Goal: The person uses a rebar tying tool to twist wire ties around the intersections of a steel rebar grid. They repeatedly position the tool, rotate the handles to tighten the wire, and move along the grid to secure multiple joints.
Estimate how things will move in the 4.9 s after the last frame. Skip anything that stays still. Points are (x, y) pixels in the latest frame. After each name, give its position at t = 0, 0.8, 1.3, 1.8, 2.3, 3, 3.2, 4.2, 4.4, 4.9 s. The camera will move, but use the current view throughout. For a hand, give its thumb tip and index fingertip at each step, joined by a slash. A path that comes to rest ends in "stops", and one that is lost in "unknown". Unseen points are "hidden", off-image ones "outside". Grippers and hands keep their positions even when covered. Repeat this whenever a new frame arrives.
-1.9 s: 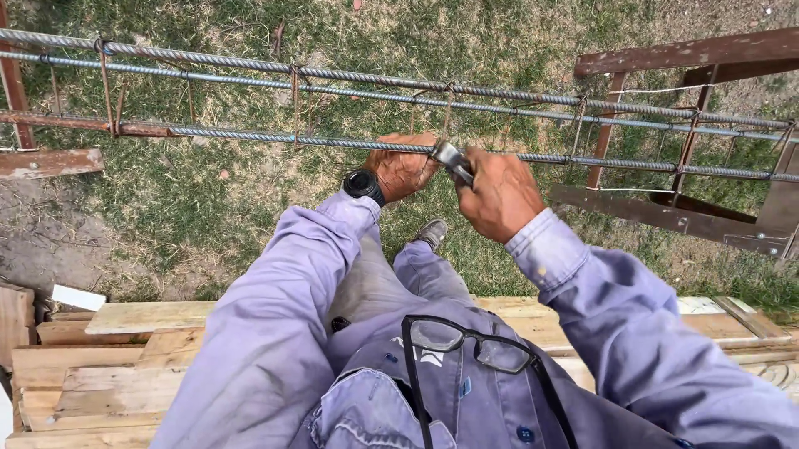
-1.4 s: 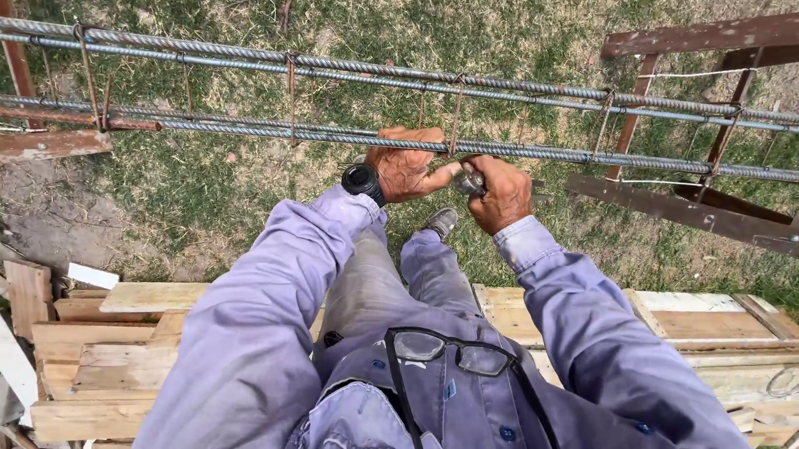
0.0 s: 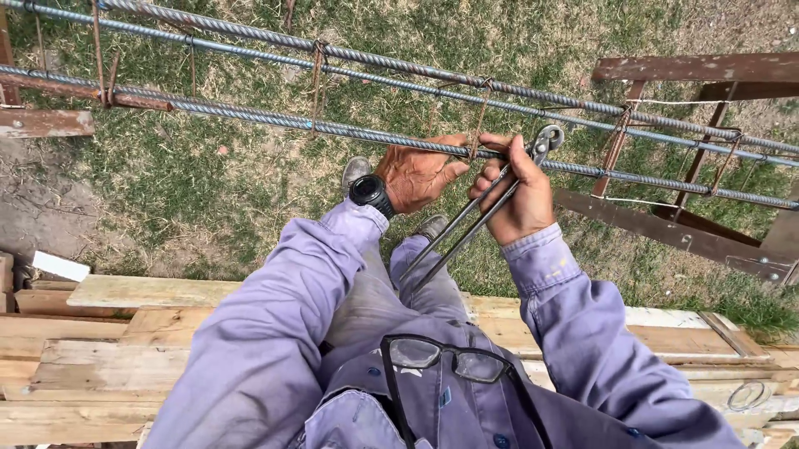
long-handled steel tying pincers: (489, 200) (505, 195) (514, 198) (492, 178) (489, 153) (491, 160) (488, 188) (479, 287) (484, 279) (479, 266)
folded bundle of tie wire: hidden hidden hidden (440, 272) (409, 205) (406, 229) (421, 248) (400, 229) stops
left hand: (465, 159)/(465, 144) (461, 162)/(465, 137) (459, 164)/(460, 158) (456, 193)/(438, 162) (463, 158)/(442, 161) (469, 168)/(470, 172) (468, 175)/(477, 172) (458, 173)/(459, 166) stops
right hand: (516, 134)/(483, 135) (483, 151)/(477, 144) (473, 157)/(481, 156) (460, 148)/(475, 146) (474, 155)/(471, 144) (463, 151)/(467, 148) (461, 146)/(468, 141) (467, 293)/(454, 273) (468, 283)/(452, 261) (479, 255)/(450, 260)

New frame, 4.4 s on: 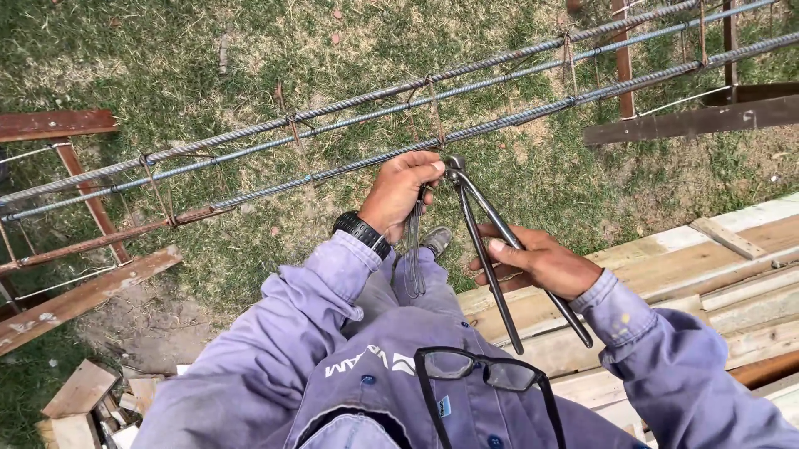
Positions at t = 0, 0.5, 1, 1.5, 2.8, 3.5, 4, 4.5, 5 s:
long-handled steel tying pincers: (498, 243) (494, 234) (490, 236) (491, 237) (491, 238) (480, 226) (460, 206) (473, 224) (462, 192)
folded bundle of tie wire: (415, 234) (420, 235) (414, 234) (417, 236) (420, 233) (443, 229) (465, 234) (489, 240) (483, 208)
left hand: (441, 166)/(441, 160) (441, 169)/(442, 164) (438, 171)/(441, 166) (439, 166)/(443, 166) (438, 167)/(442, 165) (439, 172)/(449, 183) (485, 170)/(460, 178) (480, 176)/(476, 200) (500, 170)/(478, 166)
right hand: (482, 251)/(468, 239) (488, 225)/(470, 240) (484, 234)/(469, 251) (485, 230)/(461, 243) (498, 248)/(474, 234) (471, 251)/(483, 260) (464, 229)/(474, 226) (490, 285)/(487, 250) (467, 221)/(480, 229)

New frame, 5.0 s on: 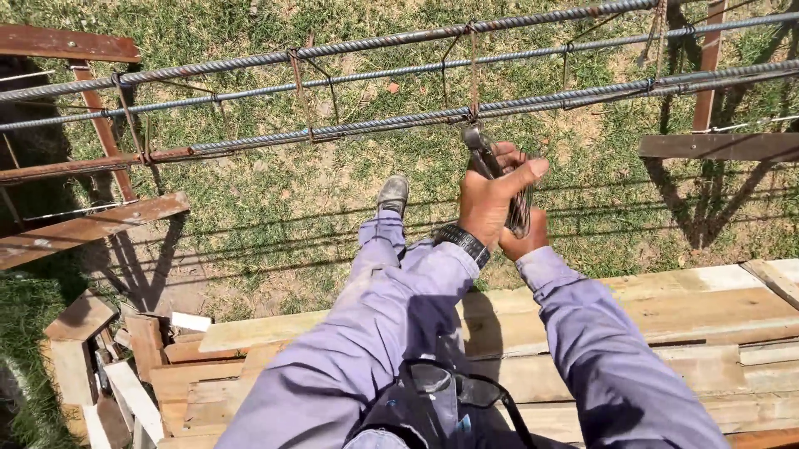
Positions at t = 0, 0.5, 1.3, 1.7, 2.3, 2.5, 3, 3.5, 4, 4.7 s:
long-handled steel tying pincers: (496, 181) (502, 198) (513, 210) (496, 211) (490, 219) (489, 222) (506, 209) (486, 232) (497, 251) (682, 401)
folded bundle of tie wire: (518, 203) (530, 219) (457, 224) (509, 244) (511, 255) (508, 264) (491, 258) (473, 251) (509, 269) (477, 250)
left hand: (552, 159)/(523, 151) (552, 165)/(530, 182) (486, 204)/(474, 202) (537, 198)/(512, 208) (533, 188)/(516, 218) (533, 184)/(524, 213) (539, 206)/(503, 203) (506, 223)/(495, 228) (519, 199)/(513, 226) (502, 197)/(504, 217)
right hand: (495, 216)/(507, 229) (494, 255)/(515, 253) (503, 276)/(506, 286) (482, 301)/(495, 284) (478, 319)/(475, 313) (468, 306)/(480, 316) (498, 278)/(509, 287) (467, 297)/(474, 308) (473, 320)/(505, 322) (559, 361)/(585, 351)

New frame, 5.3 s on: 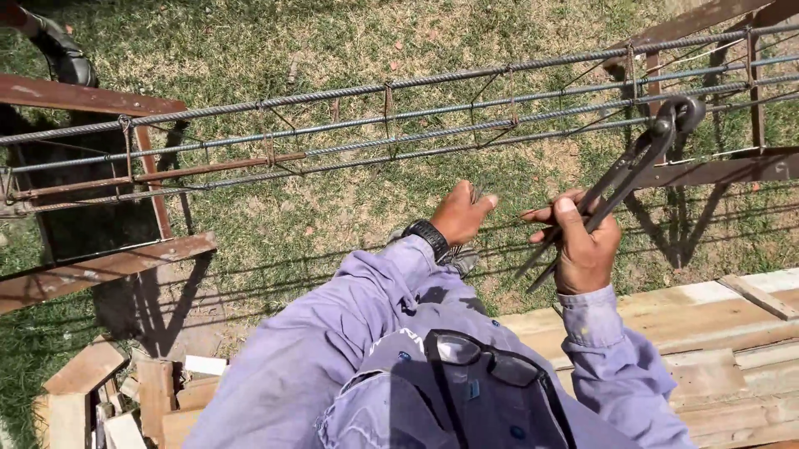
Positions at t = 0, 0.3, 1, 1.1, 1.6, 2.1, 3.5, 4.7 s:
long-handled steel tying pincers: (617, 187) (600, 176) (602, 135) (580, 123) (459, 123) (477, 97) (422, 165) (416, 134)
folded bundle of tie wire: (473, 200) hidden hidden hidden (400, 273) (373, 223) hidden hidden
left hand: (490, 205)/(480, 203) (496, 234)/(501, 252) (477, 231)/(461, 244) (463, 228)/(437, 250) (416, 208)/(425, 205) (385, 159)/(392, 157) (406, 164)/(396, 160) (390, 141)/(384, 133)
right hand: (561, 198)/(557, 201) (568, 179)/(566, 183) (565, 139)/(567, 141) (540, 135)/(538, 138) (436, 154)/(435, 157) (444, 110)/(446, 114) (427, 169)/(422, 161) (394, 121)/(399, 125)

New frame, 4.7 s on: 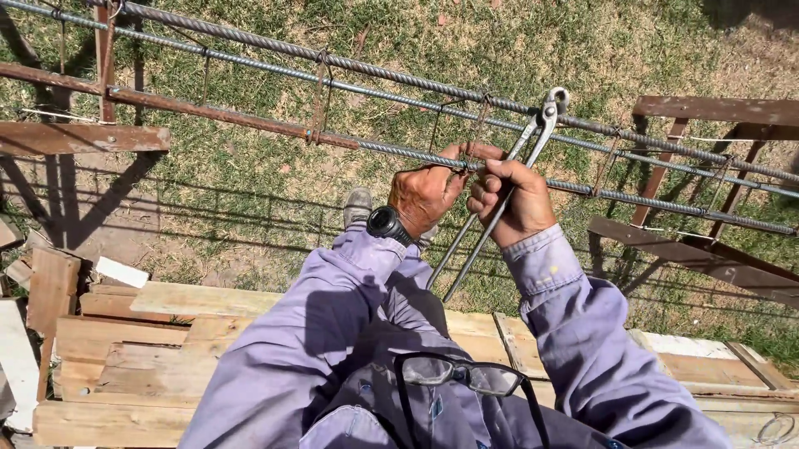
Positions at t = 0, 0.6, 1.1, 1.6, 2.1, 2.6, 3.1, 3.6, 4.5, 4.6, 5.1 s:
long-handled steel tying pincers: (506, 187) (498, 197) (498, 206) (494, 204) (492, 201) (494, 205) (519, 290) (498, 284) (474, 279) (469, 277) (464, 275)
folded bundle of tie wire: hidden hidden hidden (422, 258) (433, 291) (439, 297) (439, 295) (439, 290) (420, 293) (424, 290) hidden
left hand: (460, 167)/(454, 152) (464, 180)/(459, 167) (460, 182)/(457, 174) (449, 187)/(452, 189) (454, 222)/(467, 223) (461, 225)/(474, 226) (466, 224)/(478, 230) (467, 223)/(475, 235) (466, 223)/(468, 241) (465, 221)/(470, 240) (500, 263)/(449, 229)
right hand: (486, 160)/(489, 166) (494, 150)/(477, 156) (477, 182)/(473, 168) (459, 192)/(469, 170) (457, 182)/(471, 169) (459, 185)/(470, 166) (519, 306)/(512, 301) (488, 298)/(475, 267) (467, 285)/(450, 271) (462, 283)/(443, 297) (449, 277)/(446, 285)

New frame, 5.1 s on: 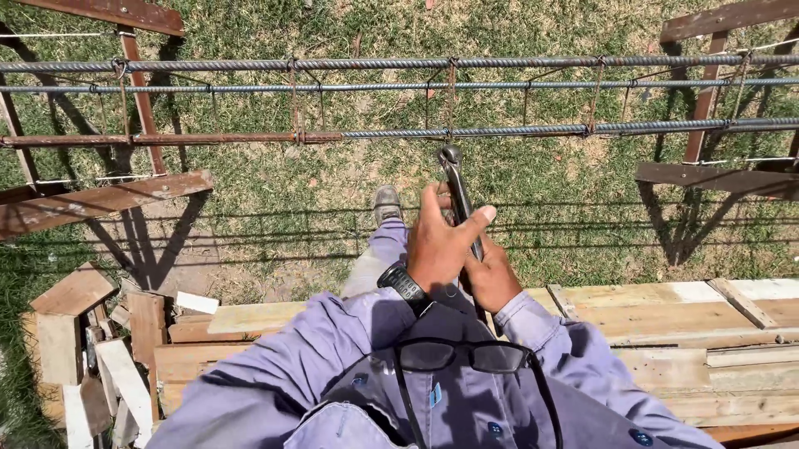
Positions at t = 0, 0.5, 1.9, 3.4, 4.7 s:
long-handled steel tying pincers: (469, 231) (467, 227) (448, 217) (476, 231) (709, 406)
folded bundle of tie wire: hidden hidden (445, 242) (475, 241) (395, 249)
left hand: (490, 207)/(443, 189) (488, 181)/(474, 192) (478, 202)/(464, 217) (479, 195)/(481, 209) (413, 231)/(414, 254)
right hand: (461, 239)/(460, 247) (465, 274)/(494, 262) (427, 282)/(439, 283) (464, 284)/(502, 277) outside/(757, 425)

